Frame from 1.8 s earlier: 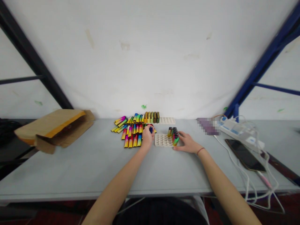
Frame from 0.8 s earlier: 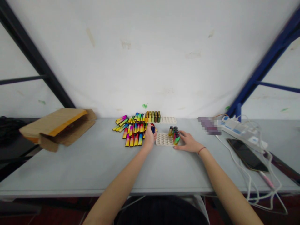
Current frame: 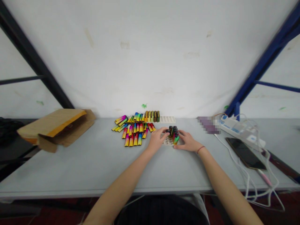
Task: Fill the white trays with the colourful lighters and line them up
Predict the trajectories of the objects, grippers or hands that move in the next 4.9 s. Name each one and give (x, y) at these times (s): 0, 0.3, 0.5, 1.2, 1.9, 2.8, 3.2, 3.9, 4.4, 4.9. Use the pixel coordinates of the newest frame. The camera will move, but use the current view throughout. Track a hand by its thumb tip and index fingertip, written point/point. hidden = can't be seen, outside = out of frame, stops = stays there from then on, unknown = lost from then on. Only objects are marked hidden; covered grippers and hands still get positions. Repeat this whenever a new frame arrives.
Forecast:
left hand: (169, 134)/(169, 131) (169, 133)/(169, 130) (169, 133)/(170, 132) (152, 127)/(155, 124) (156, 129)/(156, 130) (154, 129)/(156, 125) (152, 121)/(150, 119) (149, 120)/(150, 129) stops

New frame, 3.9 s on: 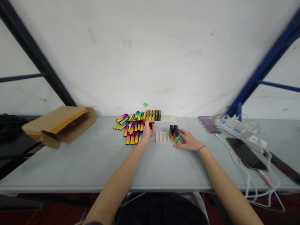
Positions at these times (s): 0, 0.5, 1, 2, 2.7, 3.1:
red and yellow lighter: (151, 126) (149, 125) (149, 125) (170, 132) stops
left hand: (150, 119)/(151, 128) (148, 118)/(150, 127) (148, 118)/(150, 127) (171, 134)/(172, 131) (153, 126)/(155, 124) (154, 128)/(154, 128)

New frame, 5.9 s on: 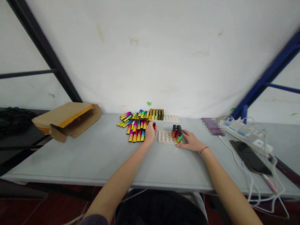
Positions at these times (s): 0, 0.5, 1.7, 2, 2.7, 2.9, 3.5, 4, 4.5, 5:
red and yellow lighter: (154, 126) hidden (172, 133) stops
magenta and yellow lighter: (148, 132) (148, 132) (148, 132) (151, 128) (155, 127) (154, 122) (152, 126) (150, 125) (150, 125) (153, 125)

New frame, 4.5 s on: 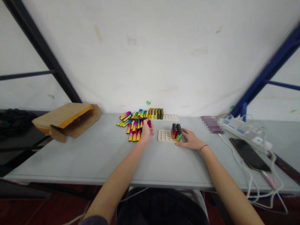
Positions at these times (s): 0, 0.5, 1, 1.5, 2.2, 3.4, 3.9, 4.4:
magenta and yellow lighter: (150, 124) (153, 124) (171, 134) (173, 134) (175, 136) stops
red and yellow lighter: (128, 128) (128, 128) (128, 128) (128, 128) hidden (128, 127) (135, 125) (143, 121)
left hand: (148, 118)/(150, 126) (152, 117)/(155, 125) (176, 136)/(176, 134) (175, 136)/(175, 134) (135, 121)/(136, 119) (129, 127)/(129, 128) unknown

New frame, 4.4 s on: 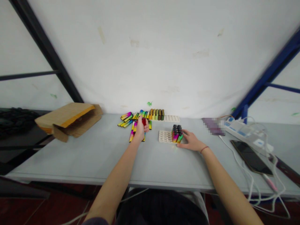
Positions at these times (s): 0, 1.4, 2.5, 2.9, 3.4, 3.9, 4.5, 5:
red and yellow lighter: (144, 122) (166, 126) (170, 129) stops
green and yellow lighter: (150, 125) hidden (150, 124) (150, 124) (156, 129) (155, 123) (153, 126) (153, 126)
left hand: (141, 111)/(144, 123) (167, 128)/(167, 126) (154, 126)/(154, 125) (152, 128)/(153, 127) (153, 130)/(155, 129) (158, 121)/(158, 121) (151, 121)/(152, 128) (151, 121)/(153, 129)

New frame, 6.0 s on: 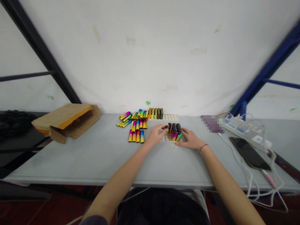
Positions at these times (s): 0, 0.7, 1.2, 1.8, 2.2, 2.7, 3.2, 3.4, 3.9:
blue and yellow lighter: (142, 136) (142, 136) (142, 136) (154, 127) stops
left hand: (168, 129)/(168, 127) (161, 128)/(161, 125) (141, 135)/(139, 136) (155, 130)/(155, 129) (158, 122)/(157, 123) (150, 120)/(152, 127) stops

